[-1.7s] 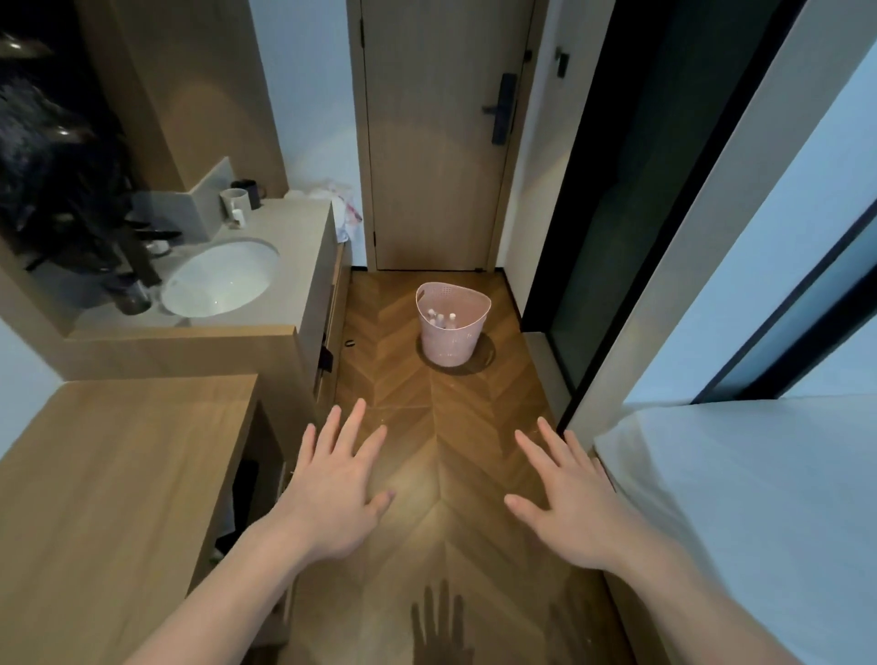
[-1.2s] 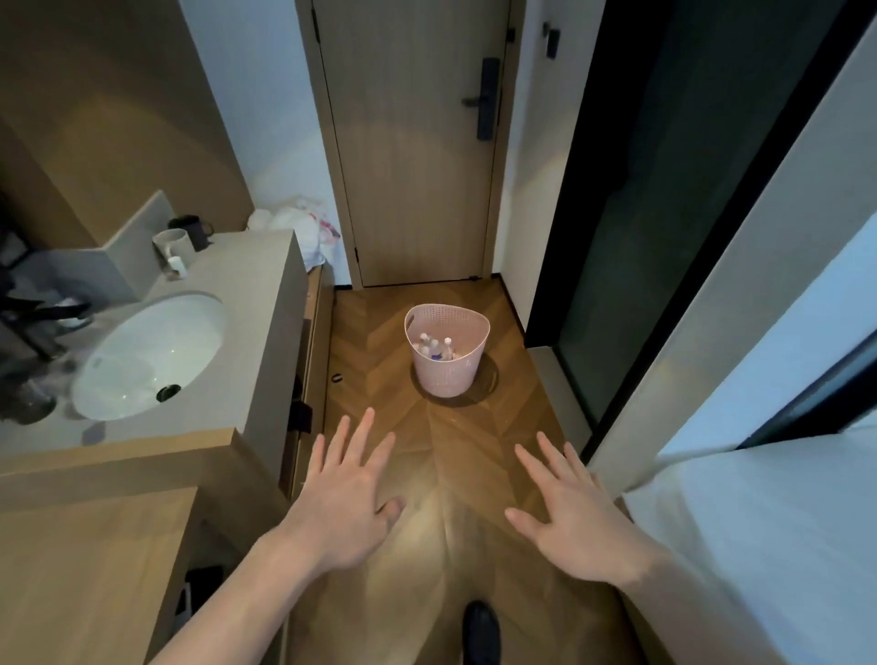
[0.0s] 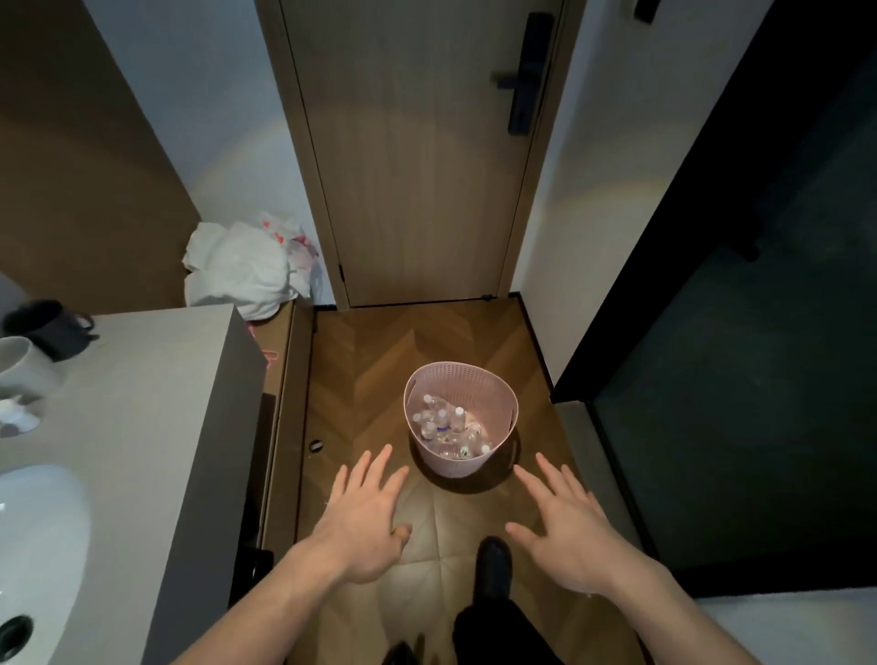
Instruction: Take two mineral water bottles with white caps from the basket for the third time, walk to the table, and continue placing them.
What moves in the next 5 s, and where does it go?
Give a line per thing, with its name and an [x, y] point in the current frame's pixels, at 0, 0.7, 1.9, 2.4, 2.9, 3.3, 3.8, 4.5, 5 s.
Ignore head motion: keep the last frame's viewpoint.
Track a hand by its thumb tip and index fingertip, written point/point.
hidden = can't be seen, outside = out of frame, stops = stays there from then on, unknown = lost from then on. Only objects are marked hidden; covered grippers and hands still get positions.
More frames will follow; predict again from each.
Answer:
blue-label water bottle with white cap: hidden hidden hidden hidden [425, 393] [406, 350] [390, 350] [409, 568] hidden
blue-label water bottle with white cap: hidden hidden hidden hidden [449, 392] [447, 341] [432, 328] [401, 463] outside
left hand: [412, 515]/[407, 454] [436, 401]/[425, 376] [430, 425]/[432, 415] [430, 419]/[431, 414] [427, 400]/[421, 387] [413, 345]/[401, 347] [392, 352]/[380, 351] [375, 582]/[376, 588] unknown
right hand: [506, 518]/[514, 456] [486, 385]/[478, 356] [447, 421]/[443, 406] [440, 423]/[439, 415] [448, 391]/[455, 391] [447, 337]/[452, 331] [435, 323]/[429, 316] [391, 460]/[378, 446] outside

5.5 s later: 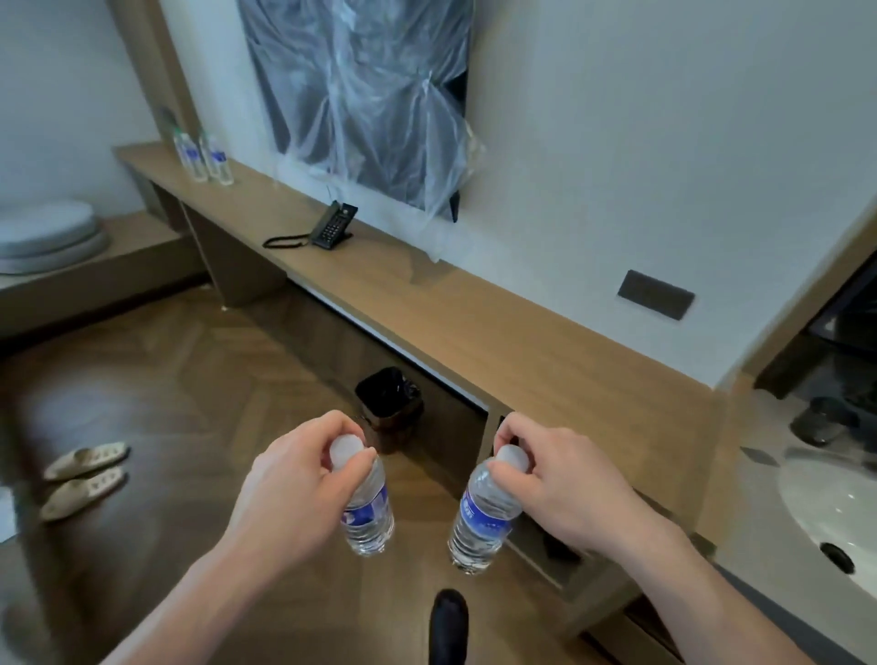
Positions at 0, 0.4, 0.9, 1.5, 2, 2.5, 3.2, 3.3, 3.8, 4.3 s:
blue-label water bottle with white cap: [362, 499] [323, 358] [283, 277] [215, 209] [193, 179] [148, 160] [121, 140] [126, 138] [157, 130] [184, 141]
blue-label water bottle with white cap: [486, 511] [412, 341] [357, 249] [269, 191] [243, 167] [194, 142] [161, 132] [165, 130] [192, 130] [206, 133]
left hand: [370, 448]/[360, 455] [319, 325]/[311, 324] [274, 244]/[272, 248] [213, 189]/[208, 190] [190, 161]/[186, 162] [144, 143]/[140, 144] [121, 127]/[118, 127] [127, 126]/[124, 127] [160, 122]/[155, 123] [189, 136]/[186, 137]
right hand: [488, 460]/[503, 461] [409, 325]/[422, 324] [351, 239]/[362, 239] [277, 189]/[287, 190] [244, 168]/[252, 168] [193, 140]/[202, 142] [168, 132]/[177, 133] [173, 131]/[181, 133] [200, 135]/[205, 135] [216, 138]/[220, 140]

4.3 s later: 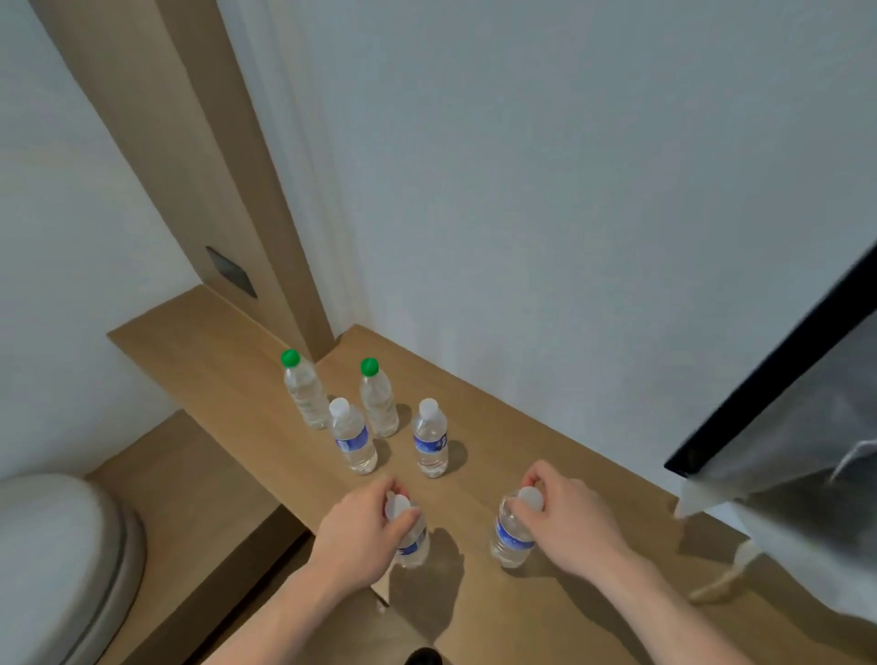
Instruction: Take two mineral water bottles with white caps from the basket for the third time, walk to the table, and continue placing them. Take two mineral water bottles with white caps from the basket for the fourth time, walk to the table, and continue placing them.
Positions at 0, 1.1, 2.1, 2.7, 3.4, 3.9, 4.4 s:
blue-label water bottle with white cap: [407, 532] [401, 497] hidden hidden hidden hidden hidden
blue-label water bottle with white cap: [517, 529] [470, 490] hidden hidden hidden hidden hidden
left hand: [419, 503]/[404, 504] [422, 513]/[432, 482] unknown
right hand: [513, 494]/[528, 498] [508, 548]/[541, 502] unknown

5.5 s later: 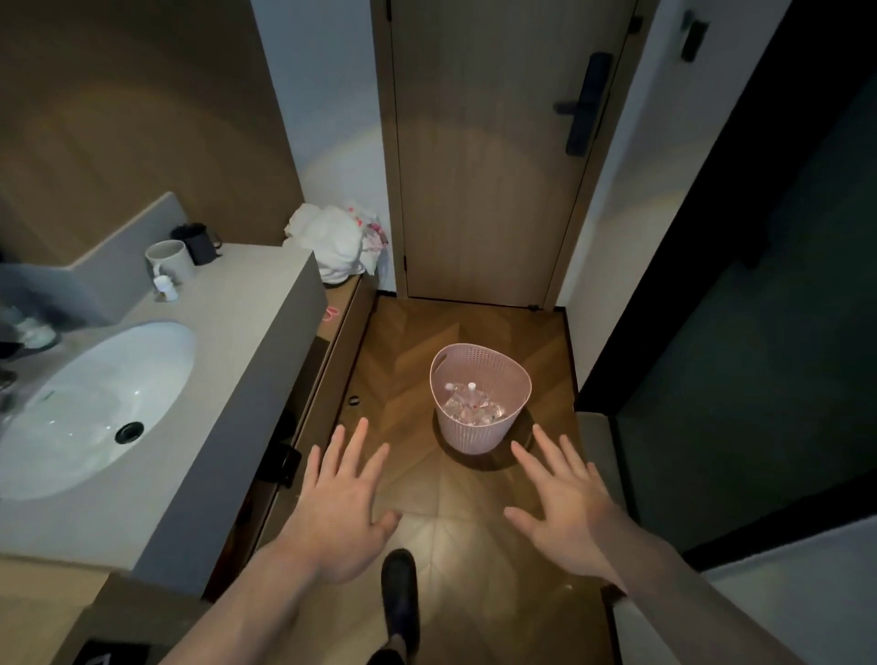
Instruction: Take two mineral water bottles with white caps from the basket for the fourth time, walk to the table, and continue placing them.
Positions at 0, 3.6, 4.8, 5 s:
red-and-white-label water bottle with white cap: hidden [455, 332] [344, 378] [296, 499]
red-and-white-label water bottle with white cap: hidden [483, 343] [362, 347] [301, 440]
left hand: [406, 498]/[388, 431] [458, 335]/[454, 334] [337, 376]/[331, 380] [277, 491]/[273, 501]
right hand: [502, 499]/[514, 432] [490, 342]/[494, 344] [355, 354]/[345, 344] [292, 442]/[280, 428]

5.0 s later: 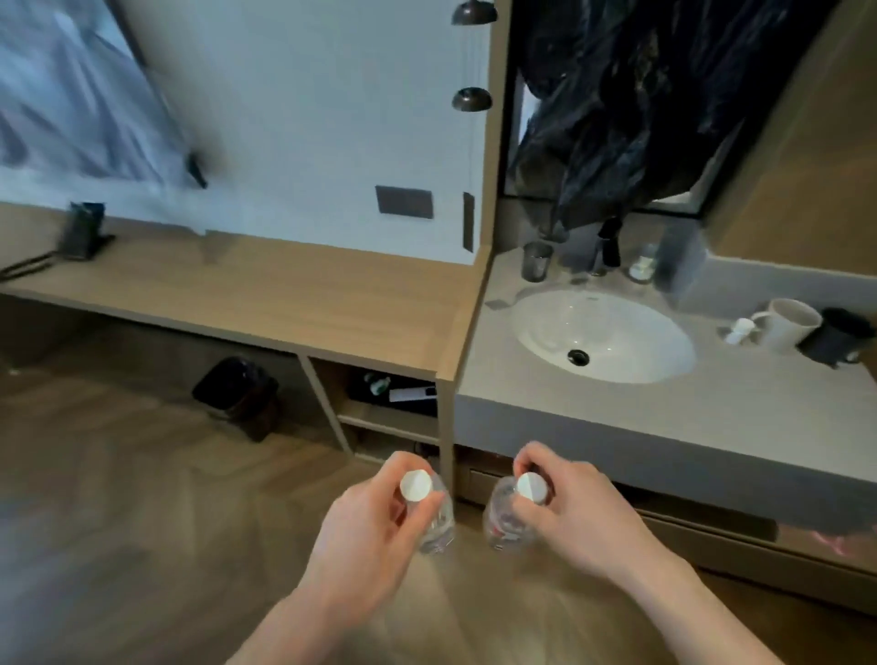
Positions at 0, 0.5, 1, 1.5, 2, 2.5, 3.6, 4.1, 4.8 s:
red-and-white-label water bottle with white cap: [430, 513] [138, 395] [51, 306] outside outside outside outside outside outside
red-and-white-label water bottle with white cap: [513, 511] [216, 374] [142, 265] outside outside outside outside outside outside
left hand: [438, 491]/[430, 489] [153, 376]/[146, 373] [42, 301]/[30, 299] outside outside outside outside outside outside
right hand: [510, 500]/[525, 486] [244, 358]/[253, 354] [154, 277]/[162, 271] [1, 261]/[16, 256] outside outside outside outside outside

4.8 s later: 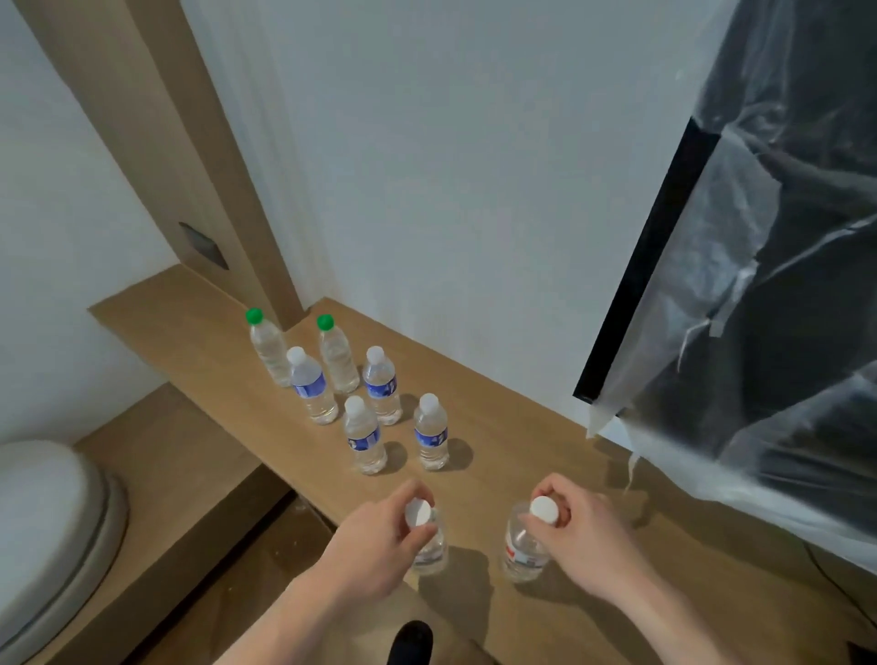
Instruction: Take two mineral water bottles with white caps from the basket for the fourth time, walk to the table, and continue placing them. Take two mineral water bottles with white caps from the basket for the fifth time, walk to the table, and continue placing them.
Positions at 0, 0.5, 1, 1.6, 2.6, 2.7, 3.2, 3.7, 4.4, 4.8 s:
red-and-white-label water bottle with white cap: [426, 537] [404, 460] [400, 455] [402, 478] hidden hidden hidden hidden hidden hidden
red-and-white-label water bottle with white cap: [529, 540] [457, 435] [455, 425] [474, 454] hidden hidden hidden hidden hidden hidden
left hand: [438, 519]/[433, 505] [418, 464]/[419, 453] [410, 467]/[428, 430] [515, 567]/[540, 515] unknown
right hand: [523, 514]/[539, 513] [472, 433]/[479, 432] [471, 429]/[490, 406] [581, 632]/[628, 565] unknown

